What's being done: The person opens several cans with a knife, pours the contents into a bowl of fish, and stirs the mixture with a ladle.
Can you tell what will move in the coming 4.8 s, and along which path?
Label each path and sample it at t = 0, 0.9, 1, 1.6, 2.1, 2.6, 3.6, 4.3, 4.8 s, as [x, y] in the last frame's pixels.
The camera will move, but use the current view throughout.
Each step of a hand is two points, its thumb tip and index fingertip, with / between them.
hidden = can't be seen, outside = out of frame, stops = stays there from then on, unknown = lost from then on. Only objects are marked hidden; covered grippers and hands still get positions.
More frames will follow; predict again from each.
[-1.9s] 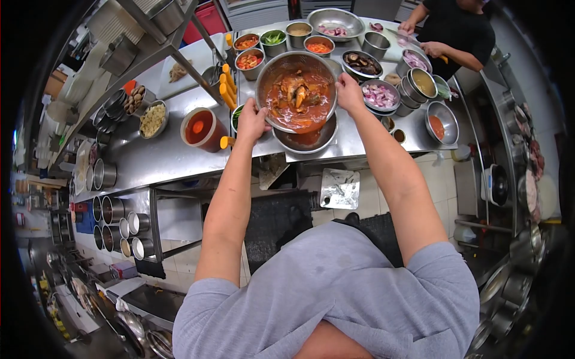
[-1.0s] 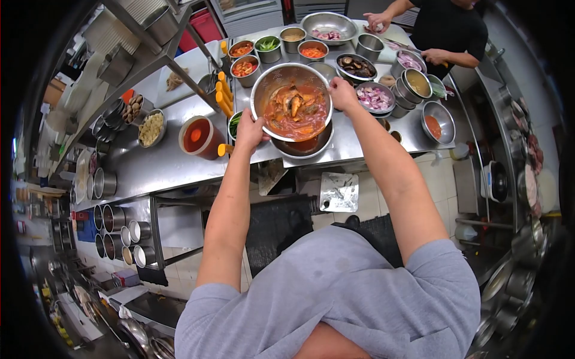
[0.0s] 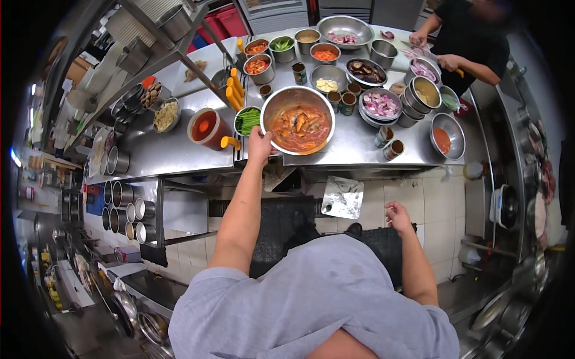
long steel ladle with wooden grip: hidden [104, 300] [104, 300] [104, 300] [104, 300] [104, 300] [104, 306] [149, 342] [156, 355]
left hand: [271, 132]/[267, 133] [221, 204]/[226, 203] [208, 224]/[215, 223] [167, 278]/[174, 277] [165, 326]/[171, 324] [147, 343]/[149, 340] [171, 350]/[175, 351] [162, 339]/[168, 341] [207, 299]/[213, 297]
right hand: [386, 210]/[385, 208] [322, 205]/[324, 205] [322, 205]/[323, 206] [196, 215]/[194, 215] [150, 276]/[151, 279] [129, 287]/[129, 287] [96, 289]/[96, 290] [142, 332]/[141, 338] [149, 343]/[148, 351]

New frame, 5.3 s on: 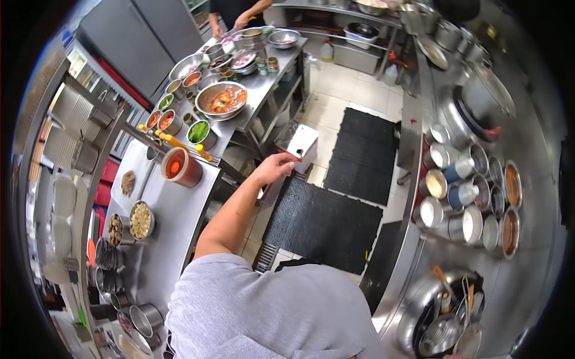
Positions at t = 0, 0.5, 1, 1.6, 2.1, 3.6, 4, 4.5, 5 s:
steel bowl of fish in tomato sauce: [221, 99] [221, 101] [219, 100] [209, 88] [209, 89] [204, 81] stops
long steel ladle with wooden grip: [424, 306] [391, 148] [327, 85] [341, 72] [257, 73] [251, 77] stops
left hand: [290, 159]/[291, 157] [202, 110]/[199, 119] [199, 108]/[197, 110] [186, 96]/[184, 98] [187, 96]/[186, 100] [183, 89]/[181, 95] stops
right hand: [454, 352]/[460, 352] [399, 187]/[399, 174] [354, 109]/[346, 92] [360, 97]/[353, 78] [302, 58]/[278, 52] [296, 69]/[273, 61] stops

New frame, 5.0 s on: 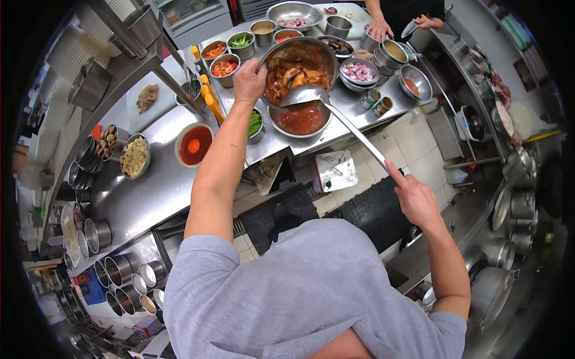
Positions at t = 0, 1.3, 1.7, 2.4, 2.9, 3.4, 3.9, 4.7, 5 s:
steel bowl of fish in tomato sauce: [297, 73] [299, 73] [299, 72] [299, 69] [299, 71] [299, 69] [300, 65] [300, 60] [297, 62]
left hand: [264, 65]/[258, 69] [264, 65]/[262, 63] [265, 63]/[263, 60] [264, 59]/[263, 55] [265, 60]/[263, 58] [265, 59]/[263, 57] [264, 55]/[264, 53] [264, 49]/[262, 46] [262, 52]/[258, 53]

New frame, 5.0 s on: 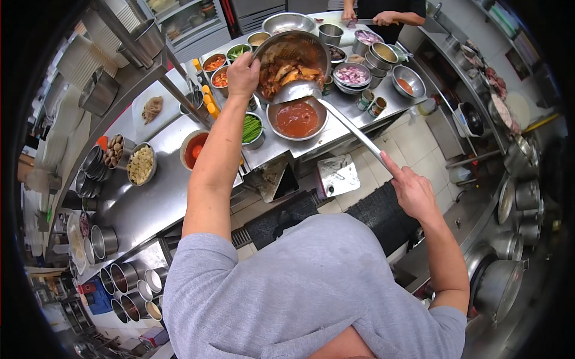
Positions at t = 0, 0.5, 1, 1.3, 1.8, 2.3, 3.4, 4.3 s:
steel bowl of fish in tomato sauce: [290, 67] [280, 86] [299, 90] [297, 91] [287, 87] [294, 80] [295, 68] [293, 82]
long steel ladle with wooden grip: [345, 122] [357, 114] [358, 105] [357, 108] [339, 131] [341, 119] [345, 108] [340, 122]
left hand: [257, 60]/[254, 61] [247, 90]/[247, 90] [272, 106]/[273, 106] [266, 103]/[265, 101] [255, 91]/[255, 89] [262, 82]/[258, 82] [259, 69]/[256, 70] [260, 83]/[256, 86]
right hand: [397, 183]/[385, 153] [400, 187]/[393, 153] [401, 182]/[396, 147] [402, 184]/[398, 149] [399, 188]/[385, 157] [398, 177]/[383, 146] [403, 172]/[390, 142] [393, 178]/[380, 150]

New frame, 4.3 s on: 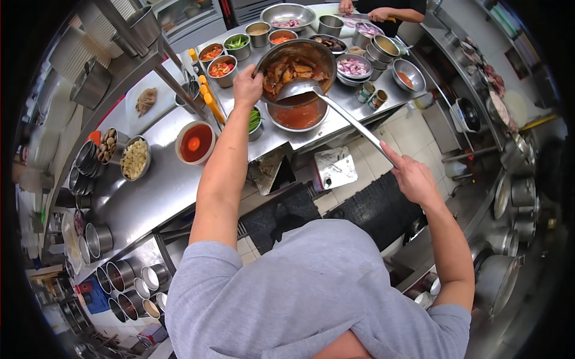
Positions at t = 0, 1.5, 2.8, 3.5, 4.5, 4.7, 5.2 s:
steel bowl of fish in tomato sauce: [295, 72] [298, 64] [289, 75] [293, 78] [292, 64] [294, 59] [296, 55]
long steel ladle with wooden grip: [344, 114] [348, 109] [355, 121] [360, 94] [342, 107] [343, 103] [345, 100]
left hand: [260, 72]/[256, 75] [261, 63]/[263, 57] [257, 74]/[256, 73] [264, 92]/[265, 90] [258, 66]/[256, 66] [257, 61]/[253, 63] [258, 55]/[256, 56]
right hand: [397, 172]/[384, 143] [400, 170]/[389, 142] [414, 178]/[399, 148] [421, 168]/[409, 132] [399, 173]/[387, 141] [400, 169]/[388, 138] [401, 167]/[390, 136]

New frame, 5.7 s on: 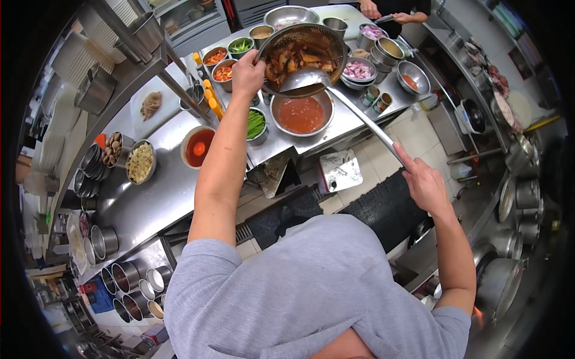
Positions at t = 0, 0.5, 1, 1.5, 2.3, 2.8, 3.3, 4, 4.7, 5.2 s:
steel bowl of fish in tomato sauce: [301, 58] [305, 60] [304, 77] [301, 78] [298, 60] [292, 84] [296, 77] [288, 81] [299, 100] [300, 105]
long steel ladle with wooden grip: [351, 106] [355, 109] [351, 124] [350, 124] [355, 114] [353, 125] [346, 121] [361, 128] [363, 125] [352, 131]
left hand: [263, 59]/[259, 61] [264, 60]/[265, 57] [267, 76]/[264, 76] [266, 75]/[260, 79] [260, 67]/[254, 72] [259, 89]/[255, 93] [263, 80]/[258, 85] [258, 86]/[254, 89] [278, 117]/[277, 112] [277, 113]/[276, 120]
right hand: [408, 175]/[397, 144] [410, 177]/[400, 146] [404, 183]/[393, 155] [402, 183]/[391, 154] [407, 181]/[396, 150] [410, 177]/[395, 150] [401, 173]/[385, 146] [418, 191]/[405, 159] [385, 197]/[386, 166] [374, 193]/[375, 161]

